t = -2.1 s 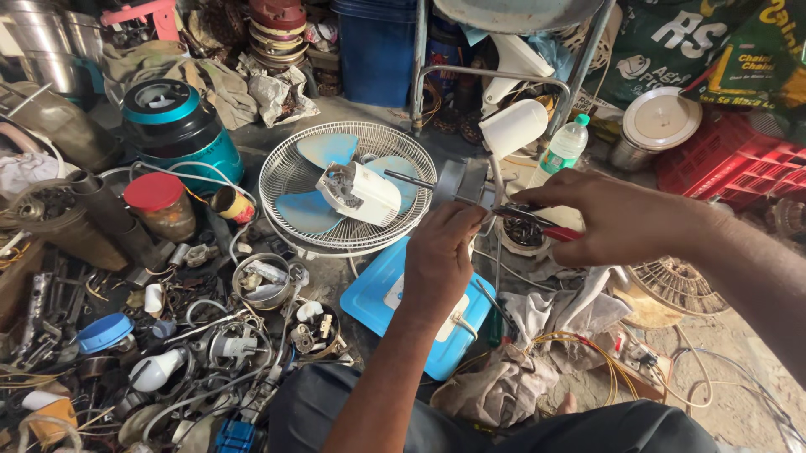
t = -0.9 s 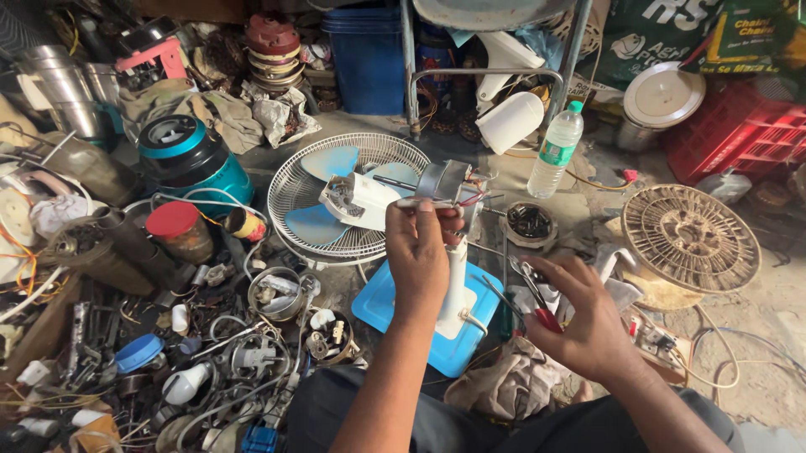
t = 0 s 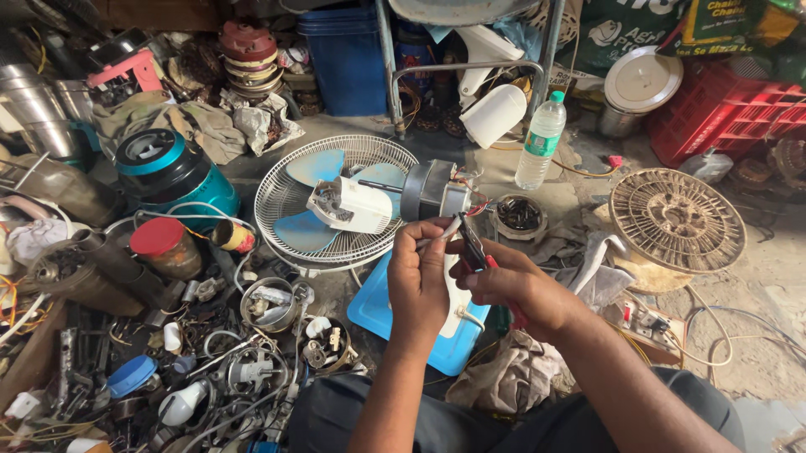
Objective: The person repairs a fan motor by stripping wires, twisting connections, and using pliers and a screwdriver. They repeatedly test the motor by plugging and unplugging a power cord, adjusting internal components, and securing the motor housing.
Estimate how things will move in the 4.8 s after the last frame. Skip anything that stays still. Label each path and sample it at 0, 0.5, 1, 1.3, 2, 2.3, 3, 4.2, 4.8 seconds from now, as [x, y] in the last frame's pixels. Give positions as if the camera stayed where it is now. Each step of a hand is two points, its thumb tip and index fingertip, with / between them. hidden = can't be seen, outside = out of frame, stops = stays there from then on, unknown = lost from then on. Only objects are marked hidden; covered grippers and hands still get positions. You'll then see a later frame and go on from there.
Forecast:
red-handled pliers: [477, 255] [476, 342] [506, 395] stops
table fan motor on blue-based stand: [437, 204] [427, 210] [466, 195] [456, 196] [437, 182] [430, 178] [420, 199] [406, 192] [405, 185]
left hand: [437, 240]/[440, 233] [421, 239]/[415, 236] [468, 201]/[469, 207] [462, 208]/[457, 211] [448, 193]/[443, 196] [444, 185]/[441, 174] [449, 220]/[448, 216] [434, 208]/[430, 204] [432, 201]/[432, 191]
right hand: [474, 281]/[449, 252] [476, 366]/[467, 316] [500, 415]/[509, 375] [537, 271]/[544, 255] [509, 175]/[514, 169] [457, 168]/[462, 157] [456, 207]/[460, 197] [461, 221]/[439, 197] [457, 193]/[455, 179]

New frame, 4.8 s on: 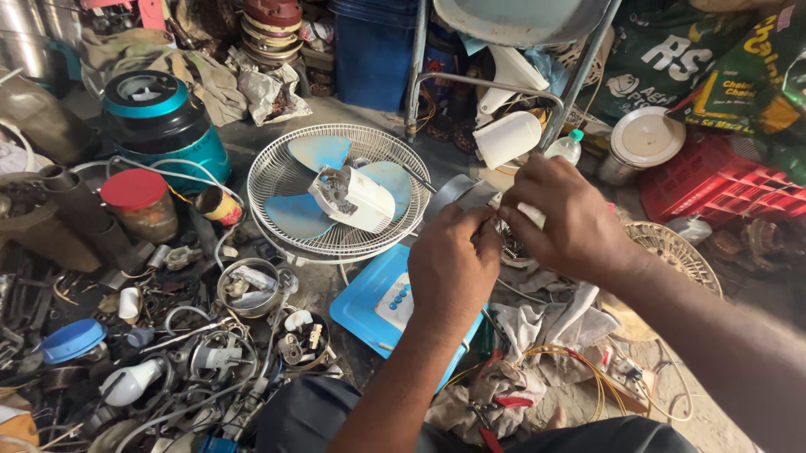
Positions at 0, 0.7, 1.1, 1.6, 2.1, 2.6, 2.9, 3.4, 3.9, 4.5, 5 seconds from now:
table fan motor on blue-based stand: [463, 201] [459, 206] [461, 205] [459, 206] [462, 206] [462, 205] [461, 206] [458, 209] [456, 209] [451, 210] [475, 224]
left hand: [492, 224]/[492, 214] [484, 231]/[485, 216] [486, 233]/[489, 217] [482, 229]/[484, 214] [484, 229]/[486, 215] [485, 227]/[484, 215] [479, 229]/[482, 213] [476, 230]/[476, 215] [476, 233]/[479, 220] [476, 234]/[476, 224] [487, 225]/[495, 201]
right hand: [511, 220]/[512, 206] [520, 230]/[501, 208] [503, 214]/[505, 208] [517, 230]/[496, 207] [505, 207]/[503, 212] [503, 233]/[498, 209] [496, 209]/[501, 212] [521, 224]/[483, 208] [485, 213]/[487, 224] [492, 233]/[492, 217] [565, 311]/[563, 314]

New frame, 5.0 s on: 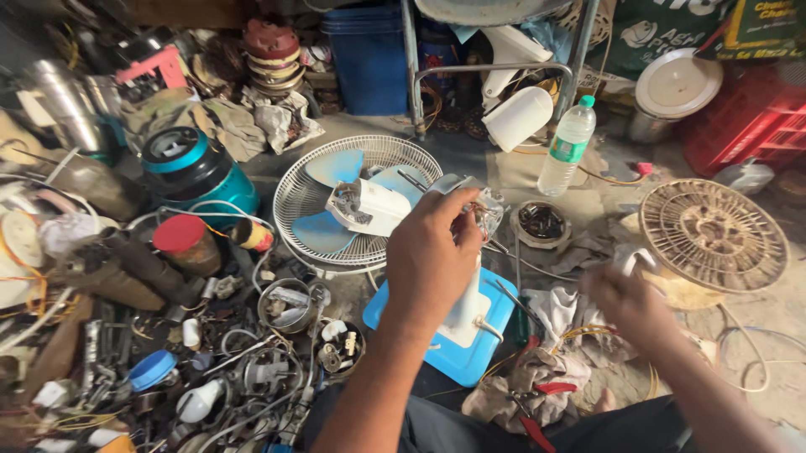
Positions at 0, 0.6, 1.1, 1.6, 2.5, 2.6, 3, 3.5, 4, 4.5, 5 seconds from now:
table fan motor on blue-based stand: [471, 211] [486, 238] [480, 236] [486, 246] [479, 234] stops
small cylindrical capacitor with leads: hidden hidden hidden hidden [378, 376] [378, 377] [402, 372] [442, 363] [422, 388] [480, 337] [482, 325]
left hand: [470, 213]/[473, 187] [472, 210]/[470, 204] [456, 205]/[463, 198] [477, 211]/[459, 199] [372, 352]/[373, 350] [372, 354]/[370, 350] [396, 361]/[391, 342] [446, 369]/[425, 364] [422, 356]/[428, 342] [469, 333]/[476, 319] [489, 314]/[486, 310]
right hand: [590, 284]/[590, 288] [553, 372]/[557, 368] [558, 381]/[559, 372] [544, 415]/[541, 396] [535, 425]/[532, 414] [534, 424]/[534, 415] [528, 418]/[523, 404] [481, 350]/[467, 350] [499, 357]/[499, 359] [493, 322]/[491, 321] [516, 306]/[519, 300]

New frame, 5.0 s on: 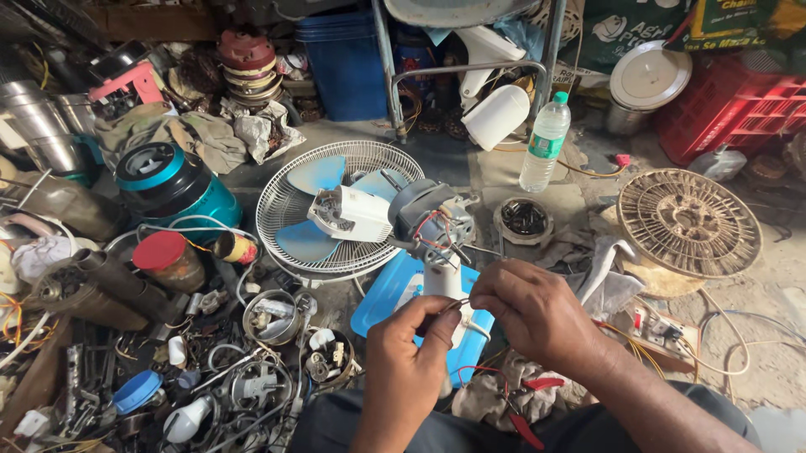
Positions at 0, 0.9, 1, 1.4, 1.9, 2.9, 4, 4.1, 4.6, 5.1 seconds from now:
left hand: [457, 313]/[455, 310] [442, 190]/[434, 192] [447, 190]/[436, 191] [453, 192]/[445, 196] [460, 202]/[453, 193] [454, 202]/[446, 198] [446, 207]/[445, 198] [448, 211]/[444, 210] [436, 200]/[431, 192] [441, 198]/[432, 194]
right hand: [486, 303]/[487, 297] [468, 226]/[466, 221] [471, 219]/[474, 212] [466, 206]/[469, 200] [477, 198]/[471, 197] [471, 207]/[473, 223] [472, 217]/[472, 231] [477, 217]/[476, 226] [466, 204]/[470, 205] [464, 210]/[465, 202]

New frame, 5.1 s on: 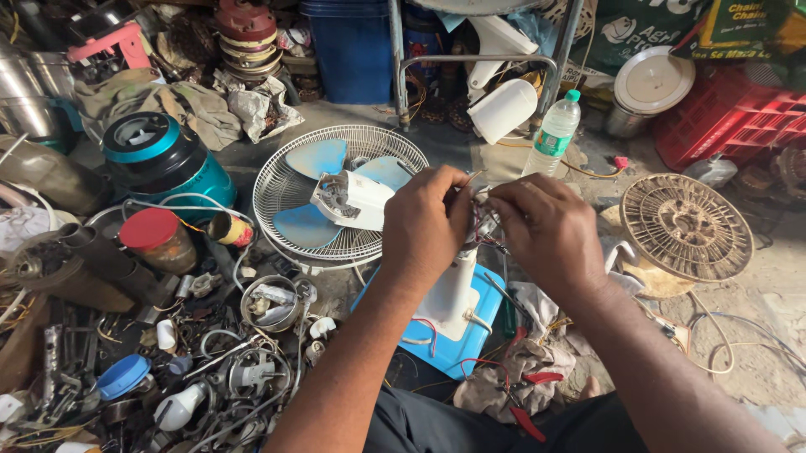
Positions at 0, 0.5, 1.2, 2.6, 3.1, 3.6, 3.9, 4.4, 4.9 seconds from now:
table fan motor on blue-based stand: [479, 224] [483, 221] [486, 224] [462, 198] [462, 195] [468, 205] [468, 206] [459, 199] [452, 196]
left hand: [473, 190]/[464, 184] [475, 196]/[478, 180] [486, 206]/[478, 196] [478, 238]/[498, 220] [474, 203]/[466, 204] [466, 207]/[461, 201] [471, 212]/[462, 206] stops
right hand: [497, 203]/[498, 195] [501, 216]/[505, 205] [499, 194]/[503, 209] [497, 194]/[504, 187] [490, 193]/[494, 189] [490, 215]/[481, 197] [490, 214]/[483, 194] [501, 190]/[500, 187] [489, 213]/[482, 197]

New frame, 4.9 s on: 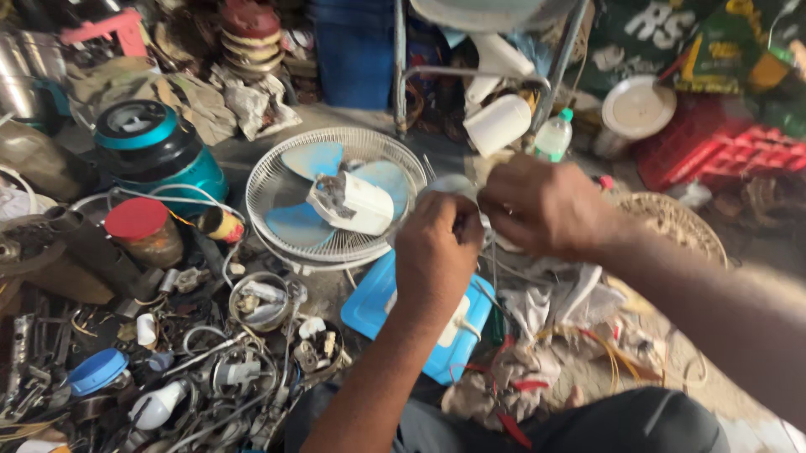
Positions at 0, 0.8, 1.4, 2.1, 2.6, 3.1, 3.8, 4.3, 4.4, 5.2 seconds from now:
table fan motor on blue-based stand: [456, 201] [452, 235] stops
white power cord: [510, 271] [510, 271] [506, 249] [561, 238] [573, 229] [670, 300] [673, 245] [730, 310] [717, 305] [613, 302]
pale grey rag: [567, 299] [567, 299] [567, 299] [567, 299] [625, 339] [633, 313] [667, 344] [626, 339] [615, 335] [629, 357]
left hand: [473, 212]/[466, 212] [396, 343]/[388, 332] [421, 353]/[415, 348] [525, 270]/[522, 260] [479, 250]/[475, 255] [601, 312]/[596, 304] [632, 323]/[634, 280] [688, 341]/[681, 329] [668, 332]/[661, 325] [636, 366]/[621, 350]
right hand: [493, 219]/[488, 203] [476, 350]/[478, 325] [530, 284]/[529, 281] [543, 268]/[535, 249] [758, 329]/[755, 332] [660, 335]/[663, 329] [759, 361]/[771, 344] [733, 361]/[755, 332] [715, 357]/[730, 330] [742, 368]/[736, 362]

